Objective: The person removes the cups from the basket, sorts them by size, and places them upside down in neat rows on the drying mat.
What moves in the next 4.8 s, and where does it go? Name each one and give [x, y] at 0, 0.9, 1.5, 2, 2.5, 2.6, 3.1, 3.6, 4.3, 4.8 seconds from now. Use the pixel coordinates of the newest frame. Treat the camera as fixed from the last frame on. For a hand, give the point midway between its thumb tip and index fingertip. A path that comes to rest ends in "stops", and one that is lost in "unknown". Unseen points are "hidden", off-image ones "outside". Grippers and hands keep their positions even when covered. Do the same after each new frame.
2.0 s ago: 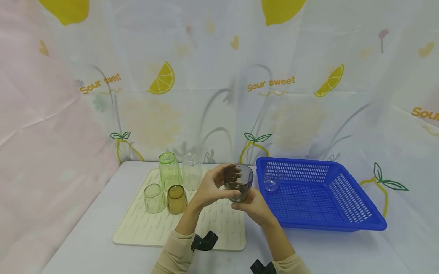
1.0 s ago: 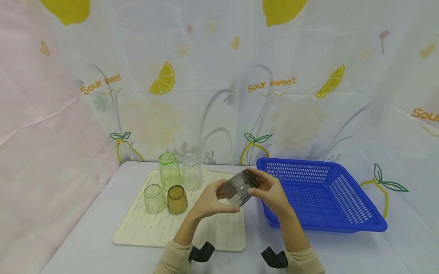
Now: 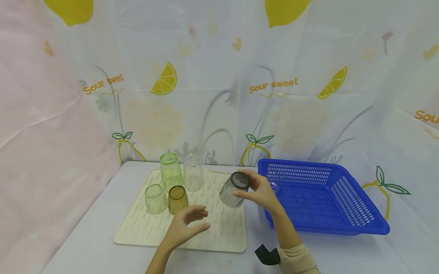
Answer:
short gray glass: [234, 190] [224, 198] [218, 196] [213, 196] [204, 200] [202, 201] [198, 204] stops
left hand: [203, 217] [122, 240] [119, 238] stops
right hand: [232, 184] [220, 191] [215, 190] [208, 190] [198, 194] [195, 195] [189, 198] [190, 199] [191, 205] [199, 202]

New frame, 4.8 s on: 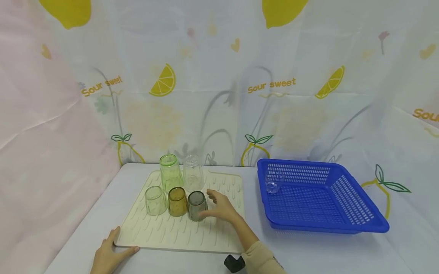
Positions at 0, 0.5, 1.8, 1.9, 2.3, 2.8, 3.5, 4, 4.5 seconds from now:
short clear glass: [273, 182] [273, 182] [273, 182] [273, 182] [273, 182] [273, 182] [273, 182] [274, 182] [276, 172]
right hand: [199, 203] [220, 190] [272, 169] [273, 168] [276, 168] [276, 175] [272, 179] [271, 178] [273, 169]

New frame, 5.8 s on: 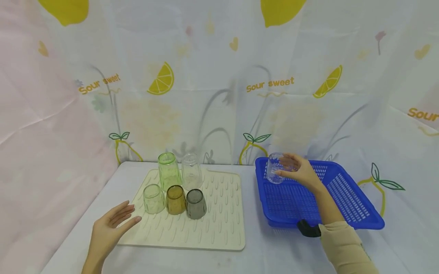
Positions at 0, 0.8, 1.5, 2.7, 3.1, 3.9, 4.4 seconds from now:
short clear glass: [277, 168] [266, 174] [246, 181] [233, 192] [235, 188] [242, 188] [242, 191]
left hand: [129, 210] [174, 193] [210, 185] [232, 186] [233, 182] [226, 191] [230, 195]
right hand: [277, 163] [264, 169] [244, 176] [233, 184] [225, 201] [246, 186] [243, 183]

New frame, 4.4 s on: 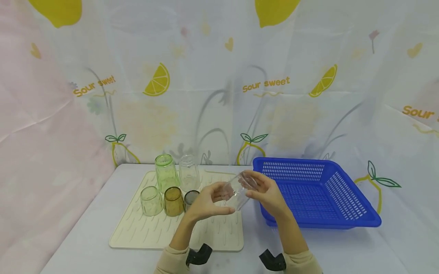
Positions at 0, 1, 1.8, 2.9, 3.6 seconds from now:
short clear glass: [239, 191] [237, 191] [228, 190] [215, 199] [215, 203]
left hand: [228, 196] [229, 201] [176, 223] [121, 240] [120, 241]
right hand: [240, 183] [233, 185] [224, 186] [212, 194] [210, 198]

